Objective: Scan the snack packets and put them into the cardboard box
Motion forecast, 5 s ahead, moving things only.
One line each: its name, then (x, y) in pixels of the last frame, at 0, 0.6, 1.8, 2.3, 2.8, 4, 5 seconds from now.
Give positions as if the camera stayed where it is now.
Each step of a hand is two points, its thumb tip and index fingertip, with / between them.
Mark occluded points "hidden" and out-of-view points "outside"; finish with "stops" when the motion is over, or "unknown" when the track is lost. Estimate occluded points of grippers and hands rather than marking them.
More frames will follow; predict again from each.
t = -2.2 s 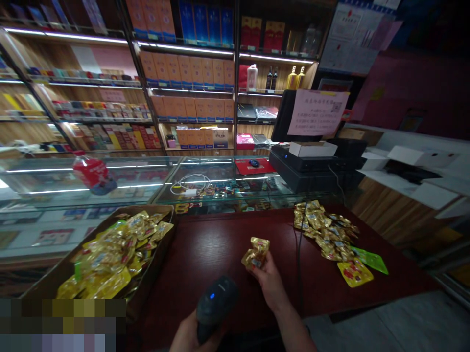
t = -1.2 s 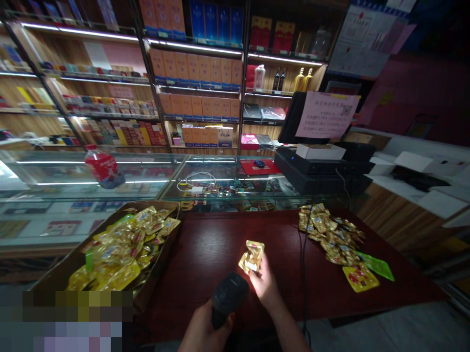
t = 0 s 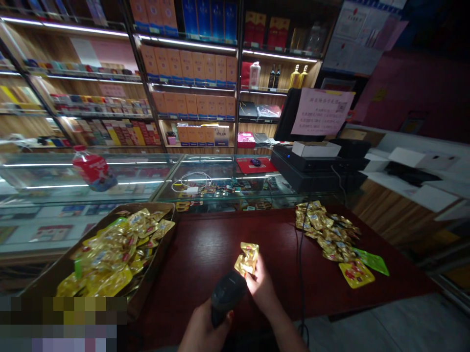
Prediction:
black handheld barcode scanner: (227, 294) (217, 290) hidden hidden hidden (217, 317) (199, 319)
yellow snack packet with red print: (356, 273) (356, 273) (356, 261) (313, 266) (236, 256) (241, 255) (237, 255)
left hand: (235, 314)/(230, 315) (223, 309)/(220, 311) unknown
right hand: (244, 272)/(250, 250) (243, 270)/(252, 252) (344, 253)/(354, 248) (312, 259)/(322, 252) (239, 260)/(243, 258) (246, 266)/(245, 261) (242, 264)/(241, 258)

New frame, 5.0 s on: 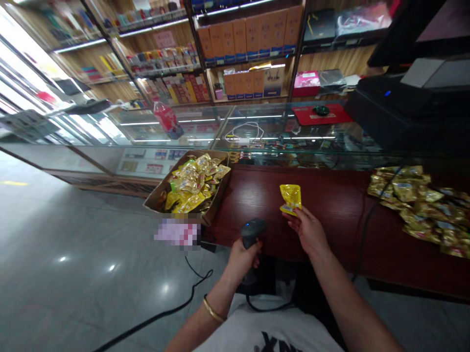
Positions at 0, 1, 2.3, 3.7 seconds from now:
black handheld barcode scanner: (252, 236) (248, 226) (248, 232) (262, 234)
right hand: (292, 208)/(291, 204) (388, 216)/(385, 211) unknown

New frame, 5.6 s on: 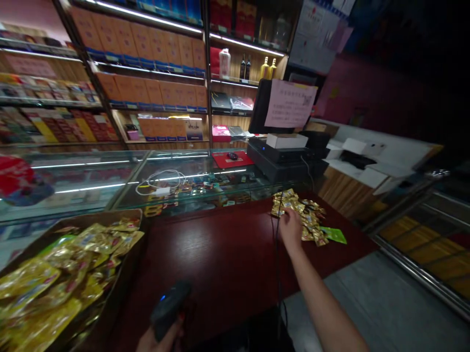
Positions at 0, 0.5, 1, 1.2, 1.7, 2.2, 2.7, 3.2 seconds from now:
black handheld barcode scanner: hidden hidden (163, 310) (170, 308) (174, 334) (176, 327) (171, 328) (172, 329)
gold foil snack packet: hidden hidden (283, 212) (285, 234) (208, 264) (205, 263) (198, 270) (195, 272)
right hand: (282, 216)/(279, 208) (274, 221)/(271, 224) (284, 216)/(287, 210) (285, 231)/(289, 224) (213, 257)/(214, 250) (210, 255)/(211, 249) (203, 261)/(204, 255) (201, 261)/(202, 255)

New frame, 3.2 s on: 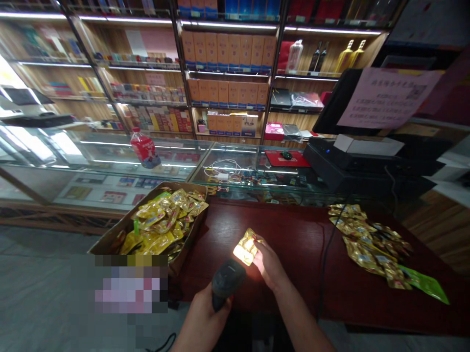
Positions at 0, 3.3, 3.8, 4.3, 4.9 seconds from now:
black handheld barcode scanner: (227, 281) hidden hidden (236, 285) (240, 280)
gold foil snack packet: hidden (350, 248) (262, 245) stops
right hand: (254, 241)/(253, 236) (351, 242)/(357, 235) (270, 241)/(270, 233) stops

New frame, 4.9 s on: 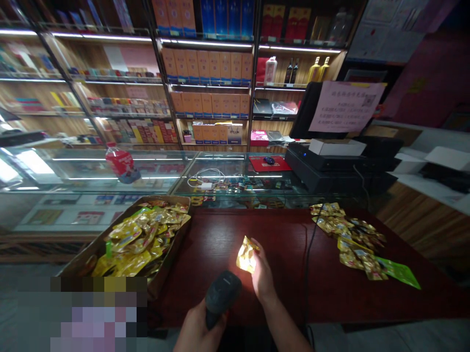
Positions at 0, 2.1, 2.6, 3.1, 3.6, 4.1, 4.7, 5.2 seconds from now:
black handheld barcode scanner: (222, 295) (212, 291) (212, 292) (215, 293) (216, 291) (215, 303) (213, 306) (212, 302)
left hand: (227, 312)/(225, 317) (218, 307)/(217, 306) (219, 309)/(217, 309) (219, 312)/(219, 311) (220, 311)/(222, 307) (213, 332)/(223, 312) (212, 329)/(221, 317) (209, 327)/(217, 319)

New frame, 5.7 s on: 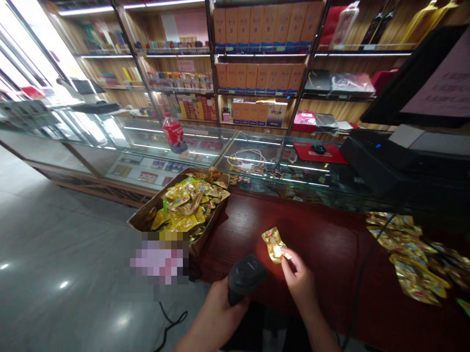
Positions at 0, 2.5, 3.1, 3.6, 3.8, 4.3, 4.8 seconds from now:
black handheld barcode scanner: (246, 277) (245, 255) (240, 265) (245, 262) (234, 256) stops
gold foil snack packet: hidden (411, 268) (276, 239) (279, 239) (264, 223) hidden hidden
left hand: (246, 297)/(250, 297) (253, 267)/(246, 281) (252, 283)/(247, 291) (247, 287)/(248, 282) (243, 270)/(241, 271) (243, 267)/(237, 273) (248, 263)/(240, 274)
right hand: (283, 259)/(281, 248) (403, 273)/(420, 276) (273, 245)/(277, 238) (274, 249)/(281, 241) (261, 230)/(268, 220) (239, 203)/(241, 191) (413, 266)/(418, 259)

